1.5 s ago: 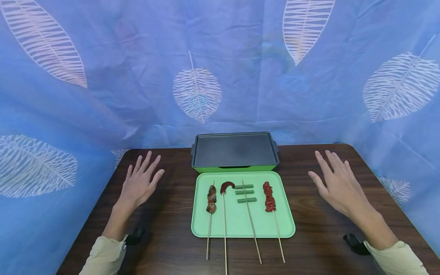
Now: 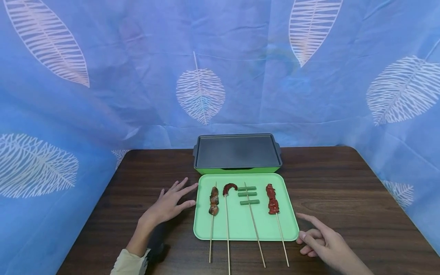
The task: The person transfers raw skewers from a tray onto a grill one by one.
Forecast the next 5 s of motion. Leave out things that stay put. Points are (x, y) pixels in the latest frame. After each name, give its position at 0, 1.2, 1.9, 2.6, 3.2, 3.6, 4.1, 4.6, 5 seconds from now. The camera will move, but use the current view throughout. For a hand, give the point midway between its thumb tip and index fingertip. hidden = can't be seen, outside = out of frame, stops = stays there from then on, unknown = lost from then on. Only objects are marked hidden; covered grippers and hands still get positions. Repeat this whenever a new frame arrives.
red meat skewer: (274, 205) (274, 205) (272, 196) (256, 175) (235, 160) (222, 151) (213, 147) (208, 150) (209, 150)
right hand: (303, 223) (288, 240) (286, 236) (271, 213) (246, 194) (230, 182) (219, 175) (214, 173) (214, 174)

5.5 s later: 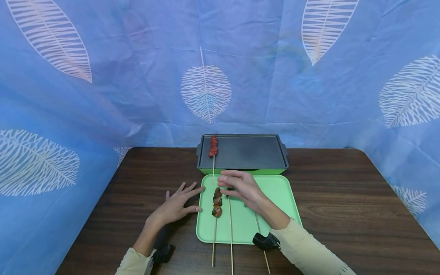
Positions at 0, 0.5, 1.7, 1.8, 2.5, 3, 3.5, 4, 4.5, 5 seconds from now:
green bean skewer: (253, 200) (253, 200) (253, 200) (253, 200) (253, 199) (255, 194) (250, 181) (238, 164) (234, 151) (231, 146)
right hand: (227, 176) (246, 192) (278, 240) (276, 240) (267, 238) (269, 239) (263, 225) (249, 204) (242, 186) (239, 175)

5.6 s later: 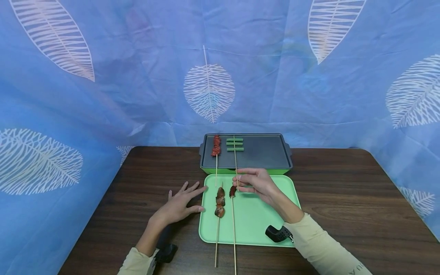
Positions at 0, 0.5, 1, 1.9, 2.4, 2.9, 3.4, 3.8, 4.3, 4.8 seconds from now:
curved octopus tentacle skewer: (232, 194) (232, 194) (232, 194) (232, 194) (232, 194) (237, 195) (250, 185) (255, 168) (255, 152) (255, 144)
right hand: (242, 173) (255, 180) (265, 205) (255, 244) (242, 242) (248, 248) (263, 242) (265, 221) (265, 198) (263, 182)

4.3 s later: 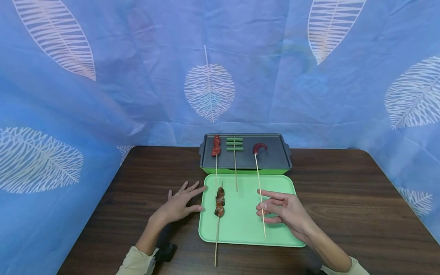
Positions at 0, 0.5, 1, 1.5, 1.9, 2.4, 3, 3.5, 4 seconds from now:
brown meat skewer: (220, 207) (220, 207) (220, 207) (220, 207) (220, 207) (220, 207) (220, 207) (222, 203) (225, 197)
right hand: (265, 198) (263, 182) (263, 179) (274, 194) (267, 224) (248, 241) (226, 237) (226, 231) (231, 231)

